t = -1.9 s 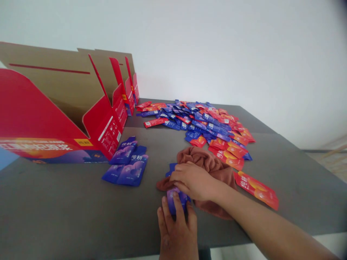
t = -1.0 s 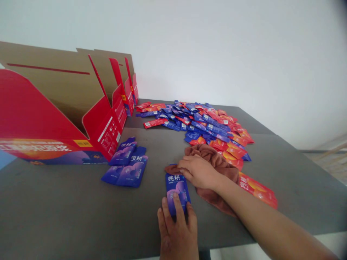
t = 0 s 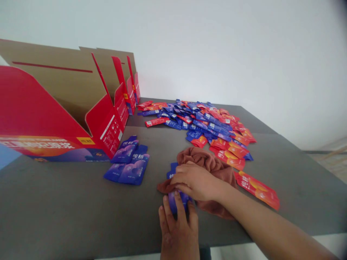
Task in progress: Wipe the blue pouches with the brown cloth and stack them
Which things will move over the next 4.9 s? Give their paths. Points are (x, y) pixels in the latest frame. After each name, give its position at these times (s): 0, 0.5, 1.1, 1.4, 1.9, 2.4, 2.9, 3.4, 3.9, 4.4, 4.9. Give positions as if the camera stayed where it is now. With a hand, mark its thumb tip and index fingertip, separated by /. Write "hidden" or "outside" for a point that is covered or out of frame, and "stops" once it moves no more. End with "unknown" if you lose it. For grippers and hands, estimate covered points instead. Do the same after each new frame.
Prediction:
brown cloth: (209, 168) (208, 170) (214, 165) (209, 168) (214, 165) (216, 164) (209, 168) (217, 164) (210, 167) (212, 167) (217, 164)
right hand: (177, 187)/(175, 188) (177, 195)/(173, 196) (180, 181)/(176, 181) (178, 188)/(174, 188) (181, 180)/(178, 181) (181, 171)/(181, 173) (178, 192)/(175, 192) (183, 169)/(184, 172) (178, 185)/(176, 185) (179, 186)/(178, 186) (181, 170)/(183, 172)

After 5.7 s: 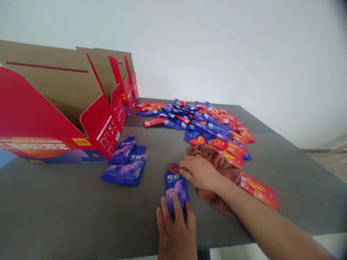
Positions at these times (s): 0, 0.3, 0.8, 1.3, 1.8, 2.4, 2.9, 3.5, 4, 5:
brown cloth: (215, 164) (208, 169) (215, 164) (215, 164) (209, 167) (209, 167) (212, 165) stops
right hand: (180, 170)/(181, 172) (176, 190)/(175, 190) (178, 176)/(179, 177) (179, 172)/(181, 173) (175, 184)/(175, 184) (175, 190)/(175, 189) (177, 183)/(177, 182) (178, 175)/(180, 176) stops

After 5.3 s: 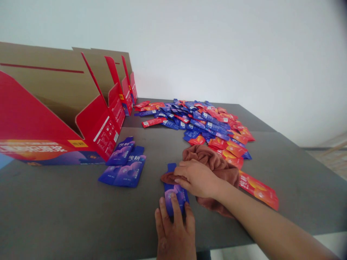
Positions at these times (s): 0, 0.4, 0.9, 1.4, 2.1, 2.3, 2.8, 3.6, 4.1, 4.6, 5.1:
right hand: (176, 180)/(177, 180) (175, 184)/(176, 184) (175, 184)/(176, 184) (175, 184)/(176, 183) (175, 185)/(176, 184) (177, 188)/(176, 186) (177, 177)/(178, 178) (178, 180)/(178, 181) (176, 188)/(176, 188) (177, 182)/(176, 183) (177, 181)/(177, 181)

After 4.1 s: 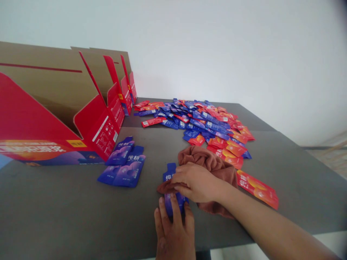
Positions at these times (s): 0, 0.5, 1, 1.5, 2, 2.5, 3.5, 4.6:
right hand: (176, 187)/(175, 188) (176, 182)/(176, 183) (177, 180)/(177, 181) (176, 184)/(175, 184) (177, 188)/(175, 188) (177, 182)/(176, 182) (176, 185)/(176, 185) (178, 176)/(179, 178)

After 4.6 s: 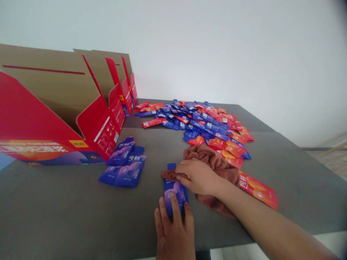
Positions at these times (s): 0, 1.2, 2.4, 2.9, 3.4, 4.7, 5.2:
right hand: (178, 177)/(179, 178) (177, 181)/(177, 181) (176, 187)/(175, 187) (176, 185)/(176, 185) (177, 178)/(178, 179) (177, 181)/(177, 182) (176, 187)/(175, 186)

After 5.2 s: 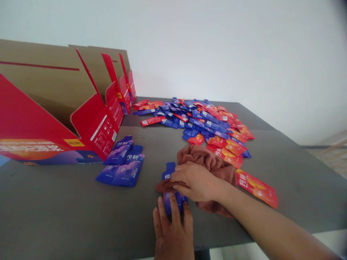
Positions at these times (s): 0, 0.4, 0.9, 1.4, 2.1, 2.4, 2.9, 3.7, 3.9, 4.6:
right hand: (175, 186)/(174, 186) (177, 181)/(176, 182) (177, 177)/(178, 178) (175, 180)/(176, 180) (175, 185)/(175, 185) (177, 176)/(178, 178) (175, 183)/(175, 183) (176, 178)/(178, 178) (176, 187)/(174, 186) (176, 190)/(175, 189)

